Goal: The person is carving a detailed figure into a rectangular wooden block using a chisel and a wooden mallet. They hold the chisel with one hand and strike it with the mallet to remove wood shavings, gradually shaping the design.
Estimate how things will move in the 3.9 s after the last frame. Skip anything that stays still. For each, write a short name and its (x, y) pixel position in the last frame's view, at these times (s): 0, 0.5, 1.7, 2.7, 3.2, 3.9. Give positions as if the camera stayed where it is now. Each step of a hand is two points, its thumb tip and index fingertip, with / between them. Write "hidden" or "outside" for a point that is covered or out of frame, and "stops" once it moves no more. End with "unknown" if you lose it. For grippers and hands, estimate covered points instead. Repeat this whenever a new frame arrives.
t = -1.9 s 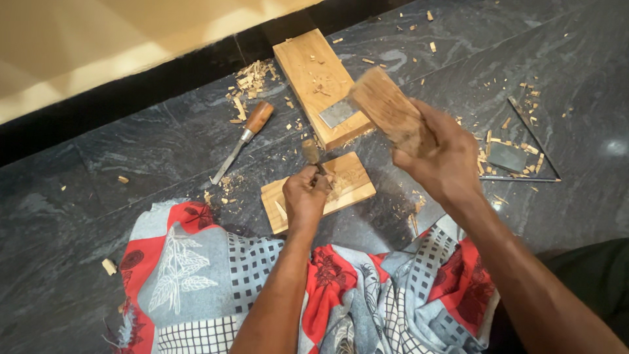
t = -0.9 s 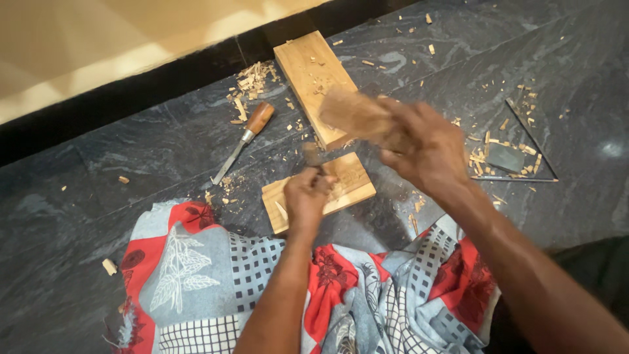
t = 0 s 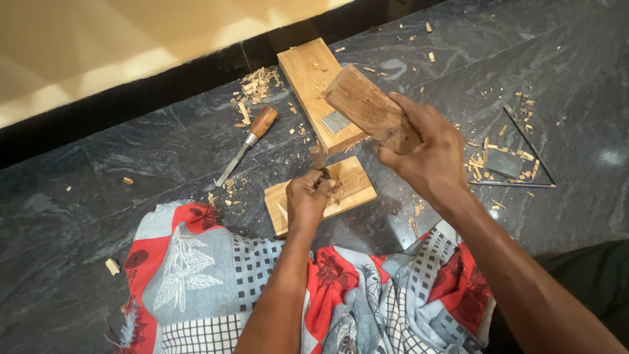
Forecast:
wooden block mallet: (386, 120) (381, 144) (400, 128) (401, 131) (427, 145) (389, 145)
small carving chisel: (323, 169) (335, 173) (326, 169) (303, 164) (318, 168) (341, 171)
right hand: (383, 151)/(394, 94) (384, 165)/(378, 117) (395, 157)/(410, 102) (393, 161)/(411, 113) (411, 170)/(439, 128) (394, 169)/(385, 124)

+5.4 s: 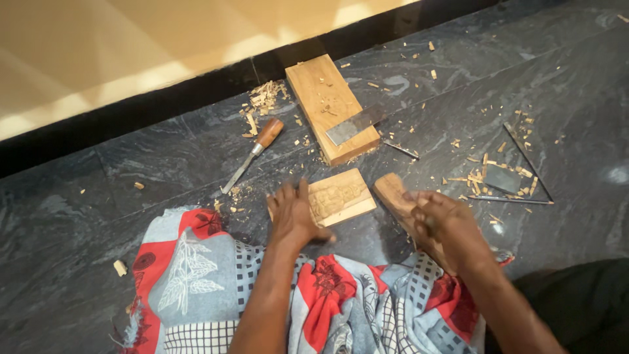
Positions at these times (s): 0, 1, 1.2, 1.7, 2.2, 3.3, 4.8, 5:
small carving chisel: (425, 214) (353, 224) (356, 216) (348, 210) stops
small carved wooden block: (324, 202) (335, 198) (334, 191) (333, 186) (333, 187) (335, 193) stops
left hand: (328, 240)/(303, 178) (315, 163)/(307, 147) (309, 160)/(302, 146) (300, 159)/(288, 137) (301, 159)/(289, 137) (302, 164)/(291, 143) stops
right hand: (420, 204)/(405, 200) (360, 236)/(347, 214) (365, 232)/(353, 208) (357, 223)/(344, 204) (352, 222)/(343, 204) (364, 221)/(348, 210) (359, 217)/(345, 206) (356, 220)/(345, 208)

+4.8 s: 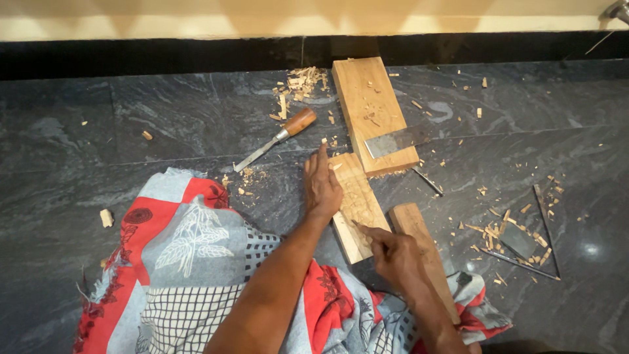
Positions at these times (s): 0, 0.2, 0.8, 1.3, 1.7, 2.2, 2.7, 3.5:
small carving chisel: (370, 234) (366, 232) (368, 237) (368, 232) (356, 231) (381, 241) (359, 233) (356, 232)
right hand: (376, 242)/(365, 226) (371, 243)/(362, 227) (371, 249)/(368, 232) (373, 239)/(365, 225) (355, 244)/(354, 227) (379, 251)/(377, 229) (366, 254)/(358, 227) (355, 238)/(352, 223)

